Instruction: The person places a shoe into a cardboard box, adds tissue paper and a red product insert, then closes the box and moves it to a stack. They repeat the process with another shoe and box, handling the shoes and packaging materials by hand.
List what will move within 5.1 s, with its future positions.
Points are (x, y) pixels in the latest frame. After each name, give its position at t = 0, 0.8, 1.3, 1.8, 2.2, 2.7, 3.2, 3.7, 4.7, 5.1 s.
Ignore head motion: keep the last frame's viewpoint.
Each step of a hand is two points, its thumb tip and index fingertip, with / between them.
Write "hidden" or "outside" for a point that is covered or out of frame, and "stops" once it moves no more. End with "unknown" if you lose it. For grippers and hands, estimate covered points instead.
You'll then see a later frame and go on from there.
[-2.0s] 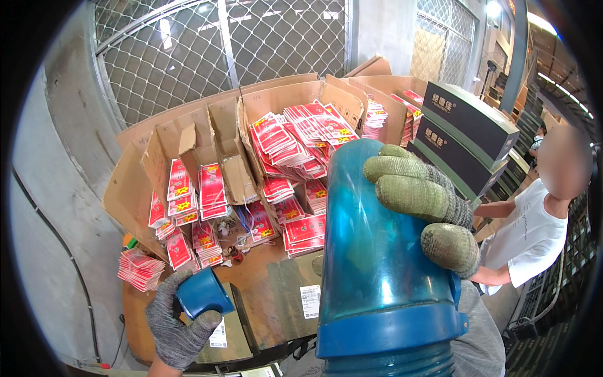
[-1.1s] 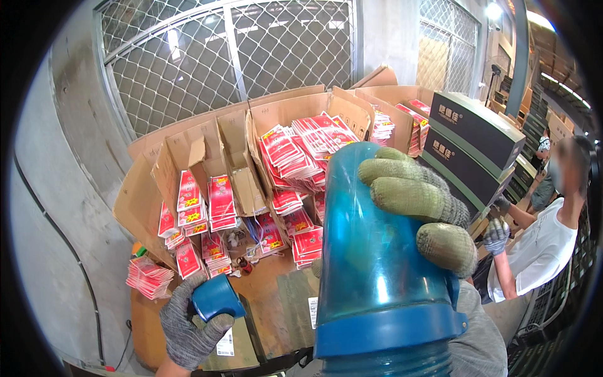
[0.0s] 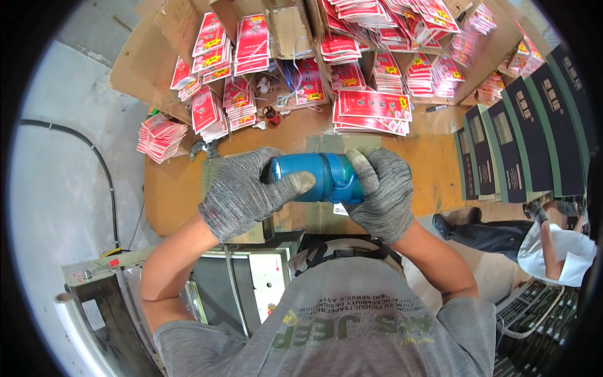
translucent blue water bottle: (351, 178) (336, 199) (296, 184) (230, 143) stops
blue bottle cap: (297, 177) (301, 199) (266, 189) (216, 134) stops
olive green shoebox with hinged lid: (330, 212) (330, 212) (330, 212) (330, 212) (323, 166) (324, 168) (333, 184) (339, 187) (341, 188) (352, 186)
left hand: (306, 188)/(283, 161) (306, 231)/(305, 179) (264, 209)/(265, 173) (218, 139)/(210, 124) (217, 138)/(206, 118) (316, 208)/(304, 198) (323, 225)/(314, 217) (322, 225)/(315, 216) (316, 226)/(311, 217) (296, 220)/(297, 191)
right hand: (347, 191)/(351, 151) (330, 214)/(330, 177) (309, 207)/(310, 161) (386, 237)/(401, 223) (375, 231)/(389, 225) (377, 209)/(383, 208) (378, 211)/(386, 209) (377, 210)/(384, 208) (376, 210)/(372, 199) (389, 181)/(373, 182)

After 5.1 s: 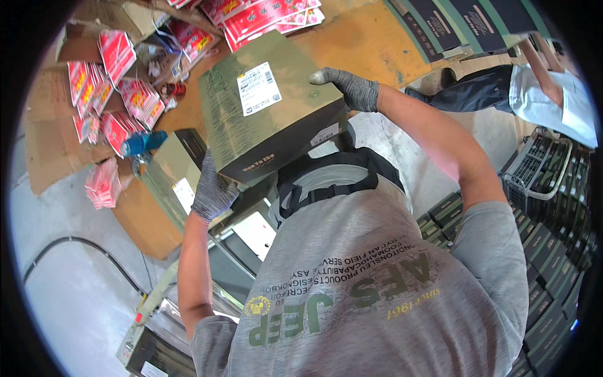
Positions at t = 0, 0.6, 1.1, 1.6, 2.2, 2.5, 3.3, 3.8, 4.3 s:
olive green shoebox with hinged lid: (271, 106) (260, 113) (265, 123) (249, 97) (236, 145) (242, 136) (230, 146) stops
gray sneaker: hidden hidden hidden hidden hidden hidden (253, 124) (256, 125) (341, 59)
white patterned tissue paper: hidden hidden hidden hidden (253, 130) (253, 130) (233, 132) (236, 137) (233, 132)
left hand: (238, 174)/(226, 143) (208, 158)/(204, 119) (222, 174)/(203, 128) (251, 153)/(178, 105) (144, 197)/(150, 193) (223, 165)/(209, 160) (243, 156)/(243, 160) stops
right hand: (314, 76)/(302, 87) (321, 39)/(298, 82) (318, 61)/(303, 95) (342, 48)/(301, 70) (308, 110)/(312, 98) (317, 107)/(320, 100) (296, 144)/(297, 138) (296, 115)/(292, 111) (376, 91)/(377, 88)

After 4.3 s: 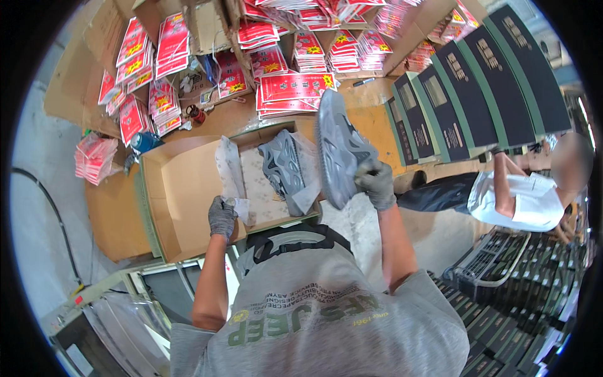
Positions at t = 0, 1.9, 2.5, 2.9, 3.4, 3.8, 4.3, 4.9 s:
gray sneaker: (341, 151) hidden hidden (375, 164) stops
gray sneaker with brown tag: (285, 168) (358, 158) (349, 166) (292, 159) (303, 164) (303, 160) (341, 126) (436, 71)
white patterned tissue paper: (232, 177) (237, 178) (229, 188) (212, 189) stops
left hand: (232, 199)/(230, 202) (176, 193)/(173, 194) (219, 195)/(198, 177) (252, 158)/(252, 140) (277, 173)/(257, 143) (268, 149)/(261, 135) (302, 114)/(303, 94) (397, 157)/(376, 44)
right hand: (359, 181)/(360, 180) (361, 174)/(370, 168) (350, 191)/(359, 182) (317, 207)/(323, 194) (328, 195)/(314, 189) (333, 189)/(321, 194) (361, 176)/(345, 137) (443, 162)/(427, 86)

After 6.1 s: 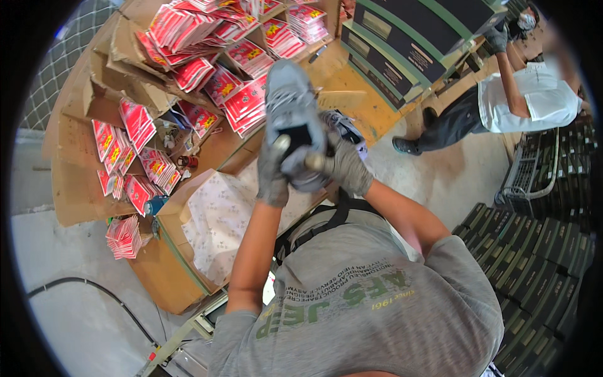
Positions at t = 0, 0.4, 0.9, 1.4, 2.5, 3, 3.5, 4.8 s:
gray sneaker: (345, 132) (333, 121) (331, 122) (329, 119) (329, 130) (330, 136) (301, 71) (317, 59)
gray sneaker with brown tag: (295, 123) (273, 194) (278, 196) (279, 198) (280, 197) (275, 188) (249, 115) (248, 94)
left hand: (282, 140)/(280, 119) (255, 199)/(266, 186) (269, 200)/(276, 193) (269, 203)/(274, 196) (271, 204)/(274, 197) (272, 204)/(273, 193) (268, 159)/(233, 129) (260, 132)/(216, 99)
right hand: (308, 158)/(312, 130) (339, 139)/(340, 137) (324, 112)/(321, 113) (322, 136)/(332, 122) (350, 134)/(357, 132) (347, 139)/(339, 133) (347, 123)/(328, 73) (318, 112)/(334, 62)

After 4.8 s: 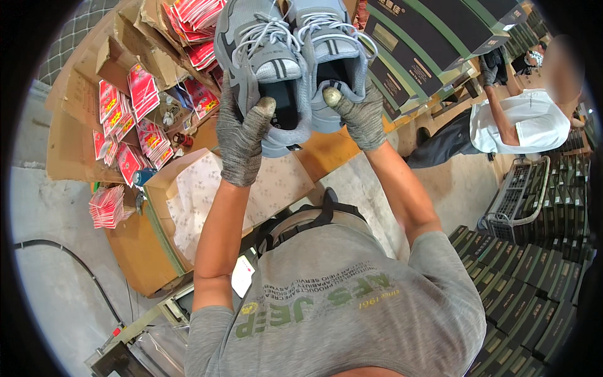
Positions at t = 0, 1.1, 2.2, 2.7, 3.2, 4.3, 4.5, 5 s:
gray sneaker: (330, 52) (311, 138) (333, 51) (338, 31) (280, 153) (266, 158) stops
gray sneaker with brown tag: (266, 66) (243, 185) (243, 185) hidden hidden hidden hidden hidden
white patterned tissue paper: (203, 203) (203, 203) (204, 207) (247, 172) (251, 185) (250, 189) (246, 191) (246, 183)
left hand: (269, 102)/(233, 70) (305, 163)/(277, 135) (209, 213)/(188, 222) (273, 187)/(270, 175) (250, 183)/(220, 167) (257, 185)/(228, 169) (253, 183)/(226, 168) (133, 112)/(125, 108)
right hand: (322, 97)/(343, 59) (326, 162)/(331, 136) (355, 82)/(362, 52) (348, 53)/(355, 21) (246, 154)/(258, 141) (283, 193)/(274, 166) (282, 194)/(273, 167) (279, 189)/(276, 167)

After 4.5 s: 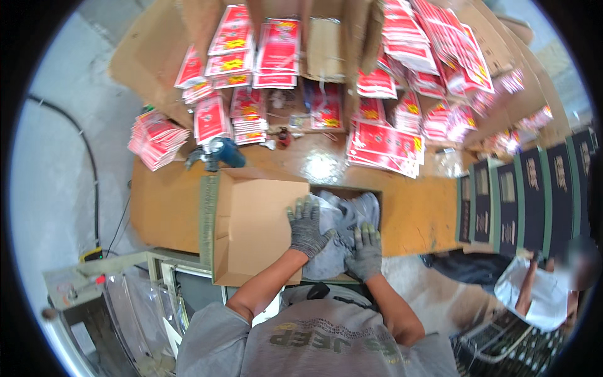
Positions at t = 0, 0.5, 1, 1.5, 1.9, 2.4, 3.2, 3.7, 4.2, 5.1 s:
gray sneaker: (359, 219) (361, 219) (361, 219) (361, 219) (361, 219) (361, 219) (361, 219) (361, 219) (359, 220) (373, 233)
red product insert packet: (232, 30) (232, 30) (228, 27) (229, 25) hidden hidden (427, 218) (417, 223) (408, 223) (408, 223)
left hand: (331, 230)/(315, 199) (257, 73)/(249, 62) (244, 47)/(241, 48) (235, 40)/(229, 44) (226, 38)/(221, 43) (263, 60)/(259, 61) (371, 265)/(377, 260) (334, 268)/(335, 262) (322, 234)/(312, 208) (334, 233)/(322, 201)
right hand: (350, 255)/(358, 229) (350, 250)/(360, 230) (351, 251)/(360, 232) (351, 251)/(359, 231) (348, 249)/(355, 226) (342, 246)/(352, 224) (407, 242)/(409, 230) (412, 241)/(412, 233) (355, 248)/(361, 230) (371, 259)/(389, 217)

